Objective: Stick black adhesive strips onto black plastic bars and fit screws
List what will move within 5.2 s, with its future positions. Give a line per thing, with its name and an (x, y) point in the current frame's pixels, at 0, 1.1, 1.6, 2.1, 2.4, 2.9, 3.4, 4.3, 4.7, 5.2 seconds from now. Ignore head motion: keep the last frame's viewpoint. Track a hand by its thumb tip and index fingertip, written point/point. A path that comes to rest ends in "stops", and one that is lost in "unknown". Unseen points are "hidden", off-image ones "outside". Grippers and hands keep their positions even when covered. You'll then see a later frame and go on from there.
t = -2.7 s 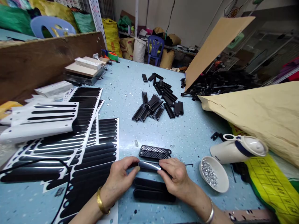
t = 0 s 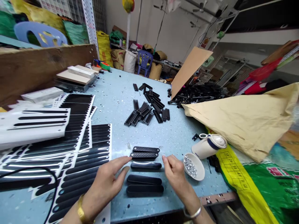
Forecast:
black adhesive strip: hidden outside (119, 185) (135, 202) (149, 183) (150, 162) (155, 153) (141, 157) stops
white sheet of black strips: (82, 184) (80, 214) (82, 204) (91, 181) stops
left hand: (127, 167)/(132, 160) outside outside (137, 199)/(130, 208) (140, 179)/(135, 186) (141, 164)/(136, 165) (132, 157)/(133, 153) (131, 160)/(134, 158) stops
right hand: (162, 159)/(161, 170) outside (121, 163)/(120, 164) (132, 214)/(129, 200) (164, 193)/(158, 183) (157, 165)/(155, 164) (159, 155)/(156, 154) (151, 160)/(148, 157) stops

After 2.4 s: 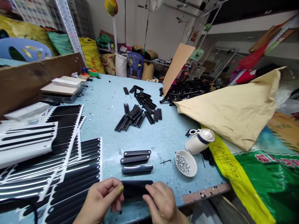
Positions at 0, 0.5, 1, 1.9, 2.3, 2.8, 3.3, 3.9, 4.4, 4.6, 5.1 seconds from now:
black plastic bar: (137, 169) (137, 172) (136, 177) stops
black plastic bar: (135, 160) (135, 160) (135, 160) (133, 165) stops
black adhesive strip: (137, 168) (137, 172) (136, 176) stops
black adhesive strip: (135, 189) (140, 166) (145, 156) (132, 163) stops
left hand: (126, 186)/(123, 194) (132, 170)/(127, 171) (122, 164)/(124, 160) (121, 166)/(124, 164) (121, 167)/(125, 165) (121, 166)/(125, 165) (122, 166)/(125, 164) (122, 166)/(125, 162) (122, 166)/(127, 163) (122, 166)/(127, 165) (125, 164)/(126, 163)
right hand: (150, 197)/(145, 188) (147, 169)/(145, 167) (150, 158)/(147, 157) (141, 164)/(138, 162) stops

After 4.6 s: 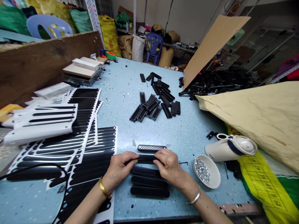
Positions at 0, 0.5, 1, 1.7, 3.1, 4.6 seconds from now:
black plastic bar: (146, 159) (146, 159) (147, 159) (147, 160) (151, 158) (153, 160)
black adhesive strip: (146, 157) (146, 158) (147, 158) (147, 158) (151, 157) (153, 159)
left hand: (136, 159)/(140, 158) (138, 157)/(139, 156) (138, 155)/(139, 158) (139, 154)/(140, 158) (157, 162)/(163, 162) (155, 162)/(163, 159)
right hand: (155, 160)/(152, 160) (156, 160)/(152, 158) (155, 161)/(152, 156) (157, 162)/(152, 157) (183, 162)/(180, 164) (168, 164)/(163, 159)

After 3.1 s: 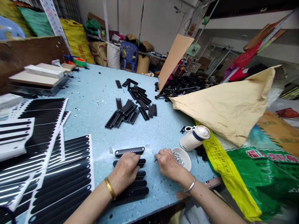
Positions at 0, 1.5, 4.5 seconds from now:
left hand: (136, 165)/(141, 164) (133, 166)/(142, 161) outside/(72, 213)
right hand: (161, 160)/(159, 162) (146, 164)/(141, 161) (142, 164)/(138, 163)

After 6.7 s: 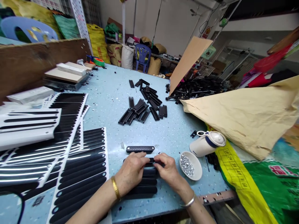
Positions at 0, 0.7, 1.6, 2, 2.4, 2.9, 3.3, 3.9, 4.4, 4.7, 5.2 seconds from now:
black adhesive strip: hidden hidden hidden outside (86, 197) (102, 219) (132, 181) (143, 147) (136, 148) stops
white sheet of black strips: (80, 185) (83, 212) outside (78, 223) outside (78, 180) stops
left hand: (140, 164)/(149, 163) outside outside outside outside (92, 212)/outside (125, 175)/(120, 184) (124, 151)/(125, 146) (126, 150)/(128, 149) stops
right hand: (157, 162)/(154, 162) outside outside outside (90, 172)/(92, 178) (96, 220)/(95, 219) (144, 186)/(139, 180) (152, 148)/(148, 148) (145, 149)/(143, 150) stops

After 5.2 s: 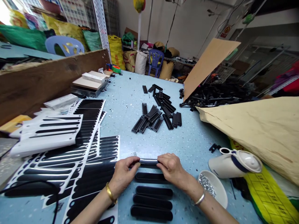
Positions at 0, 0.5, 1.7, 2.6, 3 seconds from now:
black plastic bar: (154, 192) (154, 192) (154, 192) (157, 188) (158, 186)
black plastic bar: (149, 164) (149, 163) (153, 162) (150, 171) (153, 168)
black plastic bar: (153, 202) (153, 202) (153, 202) (156, 196) (157, 194)
black plastic bar: (151, 213) (151, 213) (151, 213) (155, 208) (157, 205)
black adhesive strip: (154, 190) (154, 190) (154, 190) (157, 187) (158, 185)
black adhesive strip: (149, 162) (149, 161) (154, 160) (152, 172) (156, 171)
left hand: (139, 162)/(142, 160) (139, 162)/(143, 157) (140, 162)/(144, 160) (153, 199)/(158, 177) (154, 195)/(158, 176)
right hand: (158, 163)/(156, 162) (158, 163)/(156, 163) (169, 152)/(164, 150) (163, 180)/(158, 171) (174, 167)/(171, 169)

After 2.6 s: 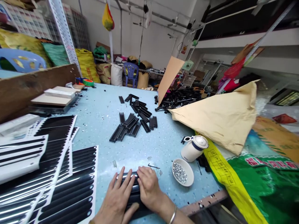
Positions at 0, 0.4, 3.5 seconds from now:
black plastic bar: (131, 183) (136, 179) hidden
black adhesive strip: (131, 182) (136, 179) hidden
right hand: (141, 178)/(136, 172) (152, 166)/(151, 168) unknown

